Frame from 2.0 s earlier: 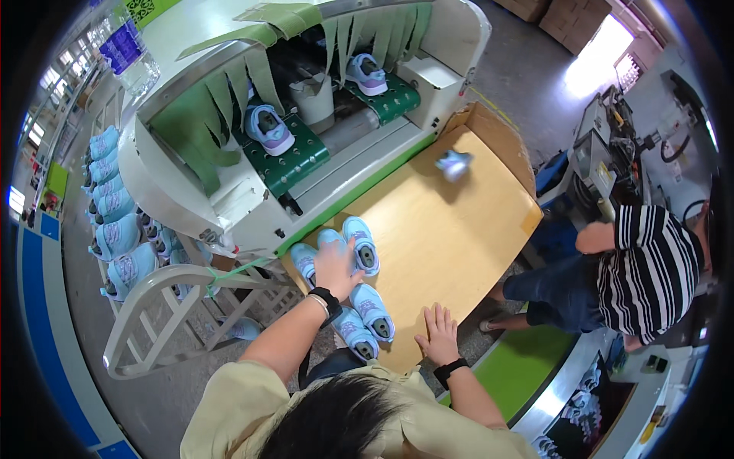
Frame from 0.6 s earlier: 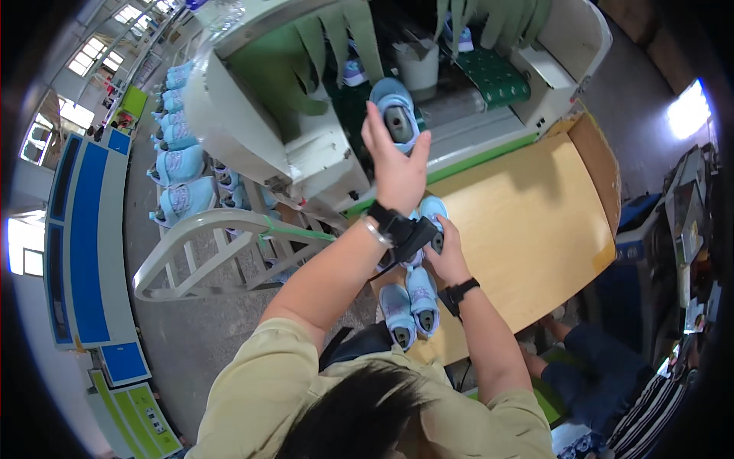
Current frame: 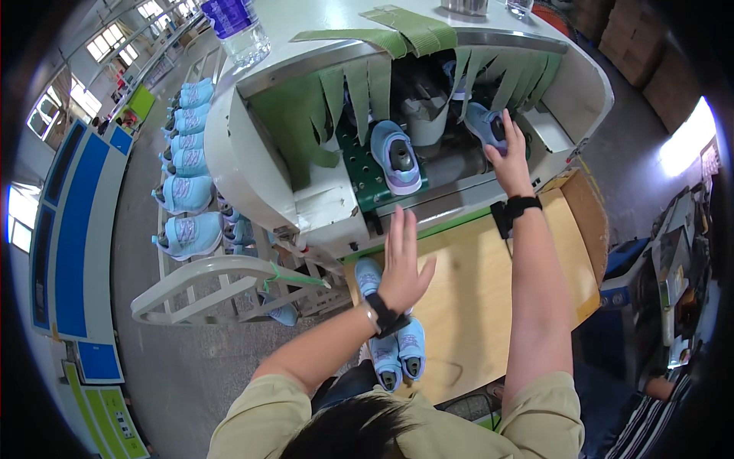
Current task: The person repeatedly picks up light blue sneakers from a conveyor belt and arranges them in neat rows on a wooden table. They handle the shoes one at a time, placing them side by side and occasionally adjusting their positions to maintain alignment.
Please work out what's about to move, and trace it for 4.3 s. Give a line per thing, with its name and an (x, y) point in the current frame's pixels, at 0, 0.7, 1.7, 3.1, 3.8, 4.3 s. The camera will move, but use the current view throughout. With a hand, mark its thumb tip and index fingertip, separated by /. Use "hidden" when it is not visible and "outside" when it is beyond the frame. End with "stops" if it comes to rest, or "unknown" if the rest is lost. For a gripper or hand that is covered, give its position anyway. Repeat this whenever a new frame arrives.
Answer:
light blue sneaker: hidden hidden (431, 278) (431, 278) (431, 278) (445, 297)
left hand: (432, 257)/(410, 214) (413, 299)/(411, 271) (406, 305)/(406, 276) (418, 303)/(412, 265) (411, 308)/(414, 268) (409, 285)/(413, 270)
right hand: (493, 151)/(508, 117) (436, 382)/(466, 349) (505, 226)/(525, 213) (425, 389)/(461, 358) (443, 325)/(465, 305) (448, 320)/(460, 295)

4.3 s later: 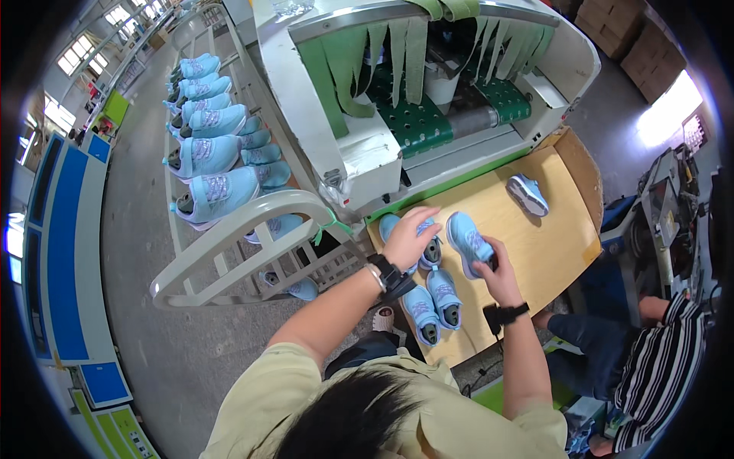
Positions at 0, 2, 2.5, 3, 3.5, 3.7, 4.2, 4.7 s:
light blue sneaker: (444, 297) (444, 297) (444, 297) (444, 297) (444, 297) (444, 297) (449, 316) (448, 302)
light blue sneaker: (469, 243) (473, 293) (473, 293) (527, 187) (494, 79) stops
light blue sneaker: (528, 195) (528, 193) (483, 236) (419, 105) (422, 93) stops
light blue sneaker: hidden hidden hidden (562, 195) (562, 195) (543, 204) (486, 274) (495, 210)
left hand: (439, 232)/(440, 218) (431, 276)/(431, 242) (470, 238)/(459, 218) (438, 121)/(391, 97) (430, 264)/(421, 232) (431, 261)/(423, 232) (478, 272)/(464, 235) (485, 213)/(477, 180)
right hand: (475, 265)/(483, 239) (528, 211)/(543, 198) (481, 267)/(496, 239) (529, 213)/(550, 187) (518, 161)/(539, 149) (529, 217)/(545, 210) (444, 321)/(456, 297) (445, 318)/(458, 289)

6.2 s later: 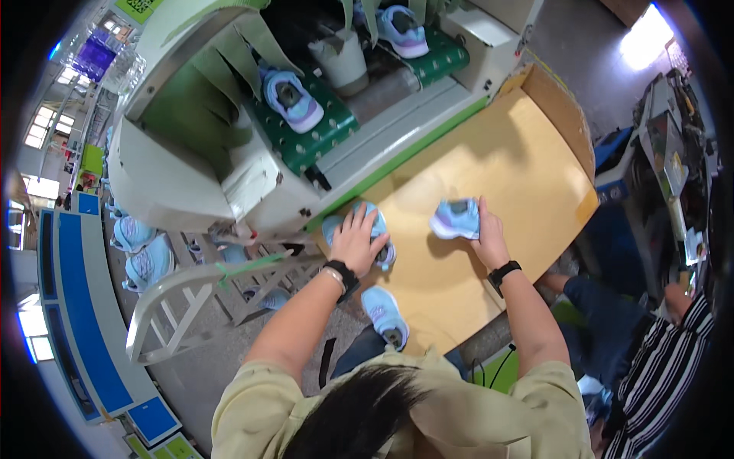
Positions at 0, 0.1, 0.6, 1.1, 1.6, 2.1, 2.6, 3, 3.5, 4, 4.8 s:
light blue sneaker: (385, 317) (385, 317) (385, 317) (411, 307) (406, 36) (393, 25) (393, 25) (393, 25) (393, 25) (393, 25) hidden
light blue sneaker: (456, 219) (449, 258) (447, 242) (303, 127) (279, 104) (279, 104) (279, 104) (279, 104) (279, 104) (279, 104) hidden
light blue sneaker: hidden hidden hidden hidden hidden hidden (588, 188) (588, 188) (558, 135) (481, 236) (399, 238)
left hand: (386, 238)/(373, 211) (393, 240)/(370, 205) (452, 251)/(444, 215) (344, 126)/(289, 104) (348, 157)/(288, 122) (391, 256)/(367, 222) (389, 247)/(366, 215) (390, 251)/(367, 219) (382, 262)/(359, 227) (390, 256)/(366, 222) (406, 243)/(379, 212)
right hand: (466, 236)/(479, 197) (466, 269)/(474, 226) (450, 323)/(470, 294) (429, 323)/(432, 286) (428, 61)/(442, 25) (441, 301)/(452, 252) (439, 322)/(456, 278) (449, 303)/(464, 273) (562, 161)/(581, 145) (520, 250)/(522, 229) (431, 233)/(451, 206)

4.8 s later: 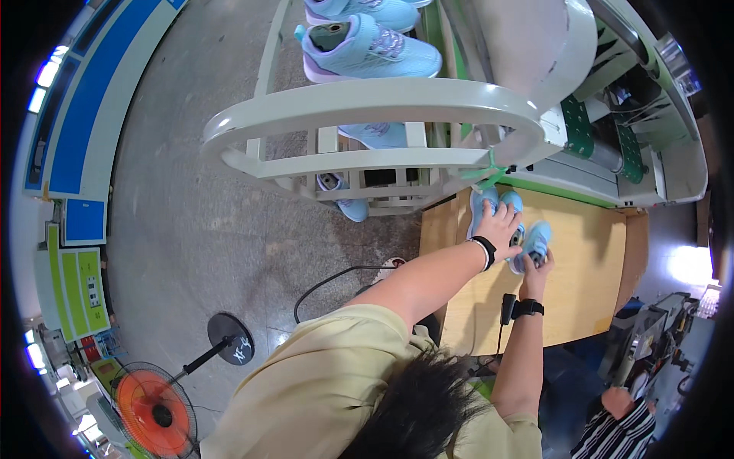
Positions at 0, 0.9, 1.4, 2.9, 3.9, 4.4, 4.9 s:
light blue sneaker: hidden (604, 231) (582, 240) (540, 257) stops
light blue sneaker: hidden hidden hidden hidden (616, 233) (615, 231) (579, 259)
left hand: (517, 249)/(517, 210) (495, 257)/(508, 210) (490, 259)/(504, 210) (488, 239)/(505, 195) (492, 252)/(508, 205) (488, 256)/(503, 208) (487, 260)/(501, 212)
right hand: (525, 255)/(545, 248) (562, 269)/(572, 265) (575, 258)/(589, 248) unknown

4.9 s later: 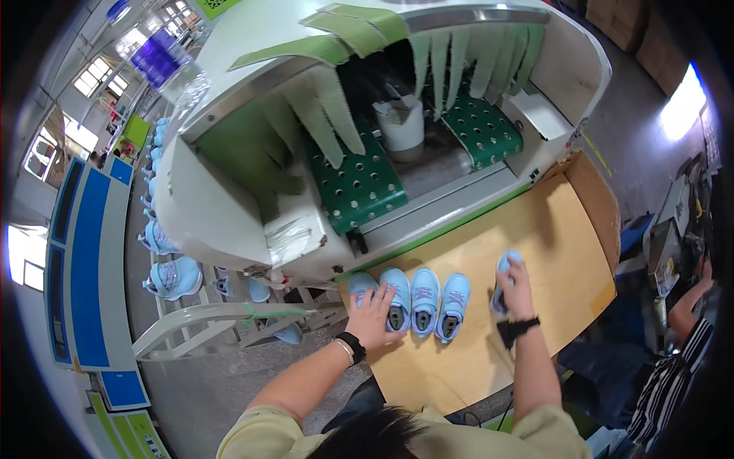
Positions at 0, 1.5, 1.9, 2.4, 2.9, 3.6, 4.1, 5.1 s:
light blue sneaker: (506, 281) (478, 318) stops
light blue sneaker: hidden (549, 198) (549, 198) (549, 244) (503, 325) stops
left hand: (402, 335)/(392, 287) (408, 326)/(398, 279) (398, 335)/(387, 285) (398, 336)/(389, 286) (405, 324)/(397, 274) (396, 302)/(392, 257) stops
right hand: (497, 275)/(503, 278) (480, 357)/(497, 345) (553, 207)/(556, 218) (547, 247)/(561, 246) (469, 364)/(502, 344) (423, 392)/(464, 365) (424, 387)/(467, 360) (426, 383)/(469, 356)

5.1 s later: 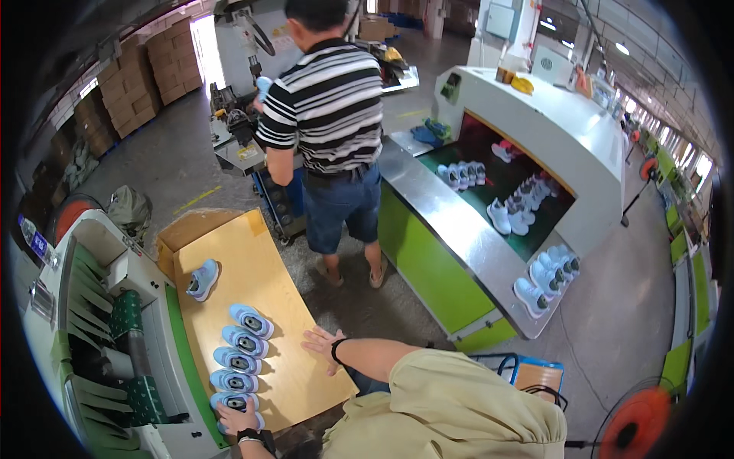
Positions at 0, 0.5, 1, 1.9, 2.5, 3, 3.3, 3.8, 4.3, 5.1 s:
light blue sneaker: (203, 279) (203, 279) (203, 279) (203, 279) (203, 279) (203, 279) (203, 279) (203, 279) (208, 290) (282, 396)
light blue sneaker: hidden hidden hidden (185, 254) (185, 254) (183, 254) (197, 241) (247, 269) (255, 301) (255, 301)
left hand: (251, 402)/(216, 402) (248, 401)/(211, 402) (247, 399)/(210, 398) (261, 396)/(225, 398) (263, 400)/(228, 404) (269, 405)/(233, 410) (270, 404)/(234, 410) (268, 404)/(231, 408) (267, 400)/(237, 413) (294, 387)/(278, 402)
right hand: (332, 376)/(302, 342) (309, 363)/(295, 344) (302, 362)/(296, 341) (333, 356)/(319, 336) (245, 296)/(243, 282) (198, 273)/(190, 262) (207, 250)/(211, 229) (267, 274)/(262, 259) (194, 294)/(200, 285) (298, 384)/(283, 394)

